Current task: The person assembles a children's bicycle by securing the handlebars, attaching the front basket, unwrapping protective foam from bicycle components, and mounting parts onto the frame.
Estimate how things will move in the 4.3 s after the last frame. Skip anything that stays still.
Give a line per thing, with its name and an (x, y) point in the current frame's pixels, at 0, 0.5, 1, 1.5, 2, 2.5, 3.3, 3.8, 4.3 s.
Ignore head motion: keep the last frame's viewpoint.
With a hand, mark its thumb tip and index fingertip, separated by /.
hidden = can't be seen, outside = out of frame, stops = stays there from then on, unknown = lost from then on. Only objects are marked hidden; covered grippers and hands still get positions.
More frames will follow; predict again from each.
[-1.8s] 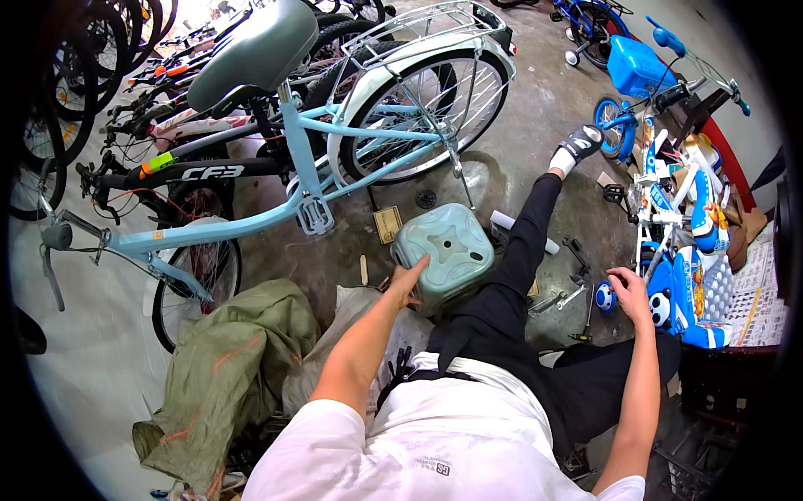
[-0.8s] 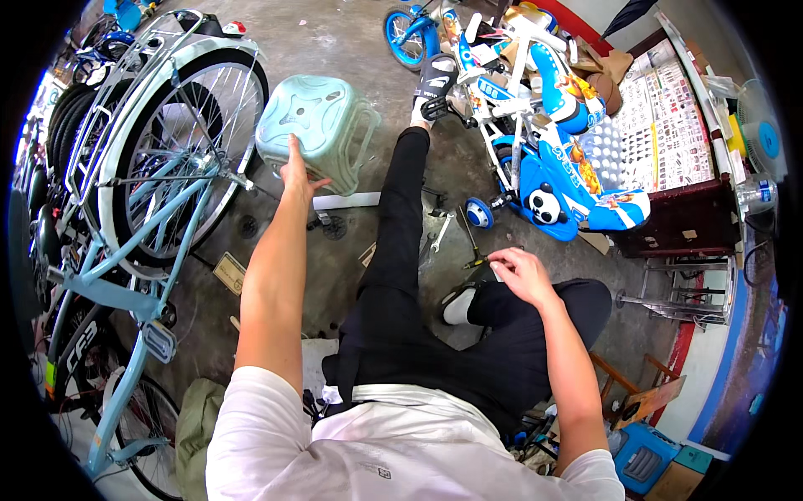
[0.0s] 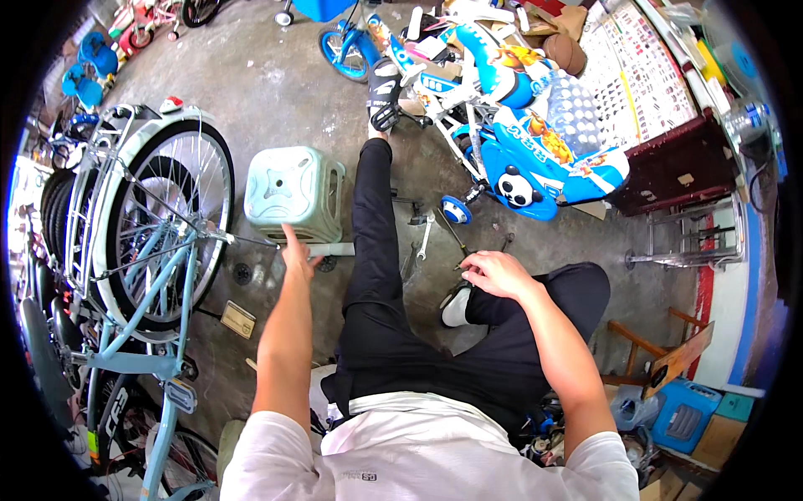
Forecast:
blue and white children's bicycle with basket: (454, 100) (454, 100) (454, 100) (454, 100) (454, 100) (454, 100) (468, 128) (459, 91) (454, 88)
left hand: (286, 222)/(297, 239) (271, 284)/(274, 290) (235, 219)/(230, 213) (402, 209)/(398, 199) (439, 244)/(427, 261) (447, 271)/(436, 277) (449, 273)/(440, 277) (431, 283)/(421, 287) (416, 284)/(406, 285)
right hand: (467, 276)/(467, 268) (443, 256)/(442, 243) (450, 257)/(448, 246) (469, 283)/(471, 272) (496, 268)/(493, 253) (624, 153)/(629, 141) (622, 155)/(632, 143) (646, 154)/(627, 145) (613, 142)/(609, 140)

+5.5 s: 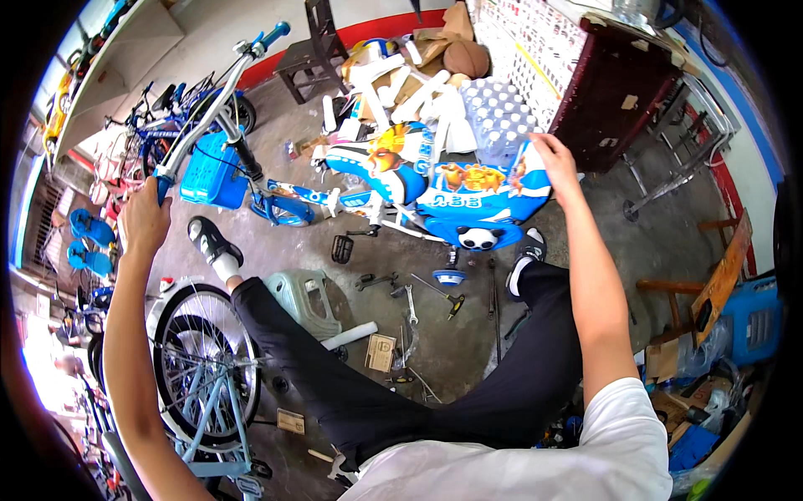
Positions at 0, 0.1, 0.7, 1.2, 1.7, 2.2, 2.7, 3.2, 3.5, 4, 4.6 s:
blue and white children's bicycle with basket: (376, 200) (376, 204) (372, 201) (366, 204) (363, 209) (362, 210) (364, 207) (363, 207) (365, 207) (349, 210) (334, 206)
left hand: (163, 199)/(152, 191) (166, 206)/(153, 199) (163, 214)/(156, 200) (160, 234)/(151, 215) (150, 267)/(136, 251) (152, 273)/(138, 257) (154, 269)/(140, 253) (156, 271)/(144, 257) (159, 274)/(146, 260) (170, 279)/(158, 270) (188, 285)/(174, 273)
right hand: (534, 140)/(528, 140) (539, 141)/(537, 143) (397, 187)/(397, 152) (405, 168)/(411, 137) (393, 179)/(400, 139) (397, 180)/(401, 144) (388, 178)/(401, 137) (383, 176)/(406, 130) (390, 175)/(407, 131) (390, 161)/(404, 134) (228, 57)/(217, 97)

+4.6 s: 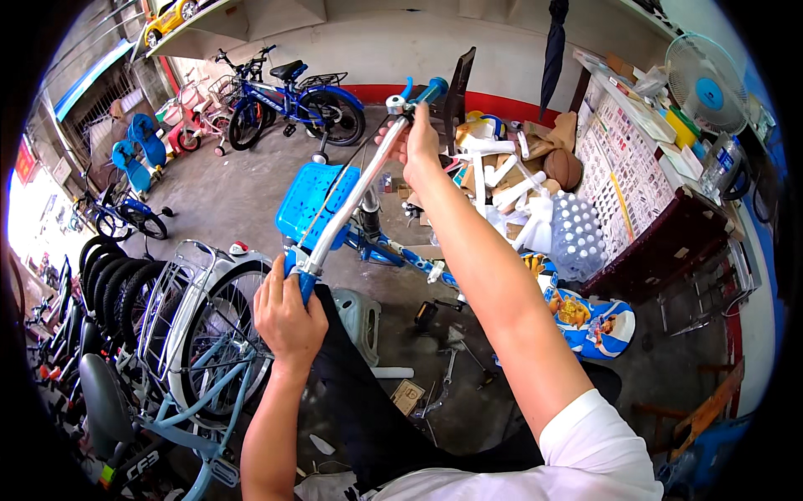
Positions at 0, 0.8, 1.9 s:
blue and white children's bicycle with basket: (442, 272) (441, 278) (429, 286)
right hand: (426, 98)/(390, 123) (416, 122)/(419, 106) (382, 97)/(413, 101)

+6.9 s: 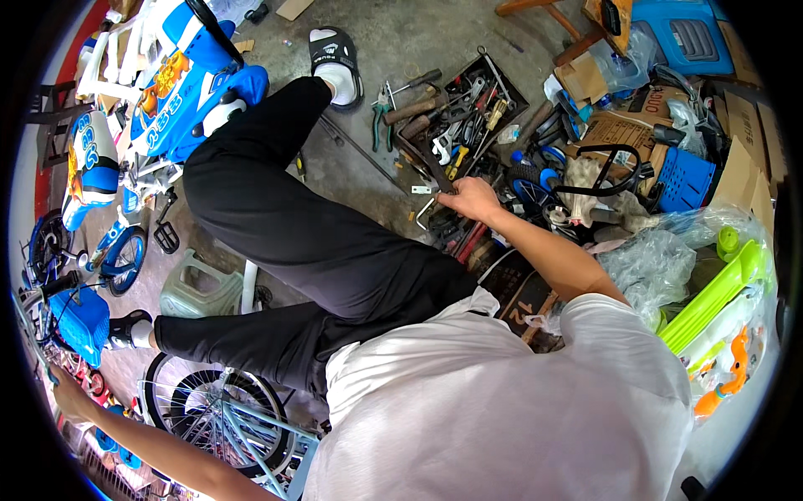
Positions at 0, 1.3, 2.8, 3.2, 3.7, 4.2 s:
blue and white children's bicycle with basket: (130, 194) (224, 175) (117, 193) (129, 173) (114, 174) (135, 160)
left hand: (48, 358)/(62, 386) (135, 327)/(122, 332) (253, 230)/(235, 210) (175, 60)/(151, 33) (179, 3)/outside (201, 10)/outside
right hand: (439, 200)/(456, 202) (240, 79)/(235, 49) (176, 20)/outside (144, 9)/outside (90, 38)/(107, 13) (409, 75)/(400, 69)

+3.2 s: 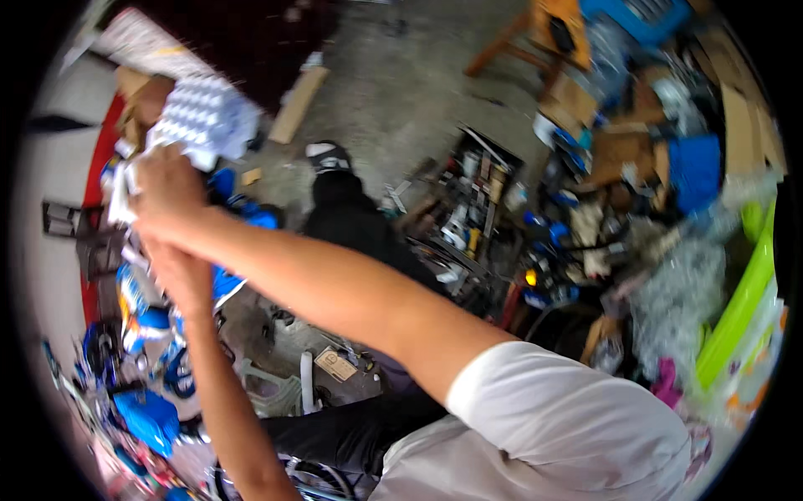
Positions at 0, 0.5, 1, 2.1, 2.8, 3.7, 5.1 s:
blue and white children's bicycle with basket: (176, 319) (163, 319) (178, 310) (167, 381) (174, 348) (171, 343) (159, 404)
long screwdriver with black and yellow handle: hidden hidden hidden (135, 138) outside (130, 466) (221, 457)
left hand: (183, 234)/(154, 214) (165, 191)/(134, 174) (184, 196)/(154, 180) (218, 299)/(199, 265) (204, 500)/(201, 494) (135, 463)/(130, 455) (231, 450)/(201, 462)
right hand: (139, 200)/(146, 184) (103, 224)/(109, 198) (396, 175)/(387, 170) (184, 165)/(179, 106) (144, 228)/(130, 193) (181, 197)/(178, 145) (40, 311)/(53, 275)

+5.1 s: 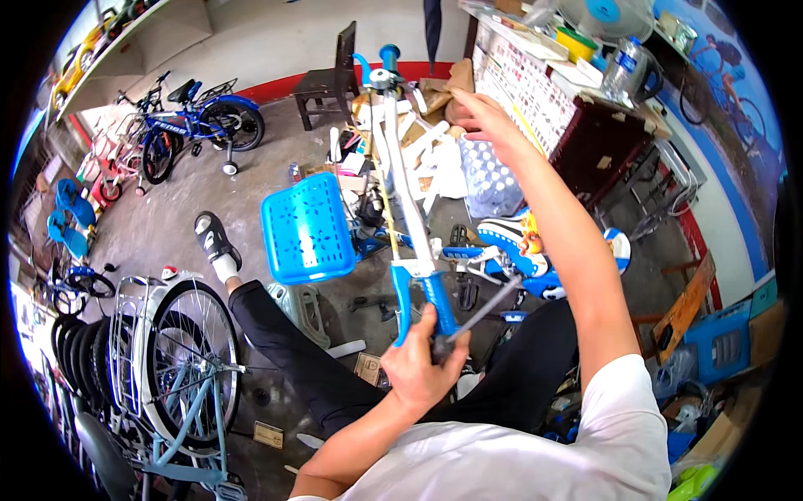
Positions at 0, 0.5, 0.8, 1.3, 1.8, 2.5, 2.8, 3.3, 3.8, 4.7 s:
blue and white children's bicycle with basket: (458, 254) (427, 246) (424, 250) (434, 254) (447, 252) (451, 253) (451, 253) (448, 254) (446, 254) (458, 252)
long screwdriver with black and yellow handle: (467, 327) (317, 272) (287, 140) (353, 108) (360, 102) stops
left hand: (460, 332)/(428, 308) (327, 291)/(315, 287) (282, 161)/(273, 152) (347, 131)/(343, 120) (357, 125)/(351, 114) (352, 127)/(348, 114) (353, 126)/(351, 113) (357, 131)/(352, 117) (346, 132)/(355, 129) (327, 129)/(337, 132)
right hand: (457, 91)/(457, 101) (362, 100)/(371, 108) (363, 93)/(367, 101) (379, 80)/(381, 83) (377, 75)/(379, 81) (372, 72)/(373, 81) (371, 71)/(371, 82) (371, 72)/(372, 82) (371, 74)/(371, 84) (366, 76)/(370, 86)

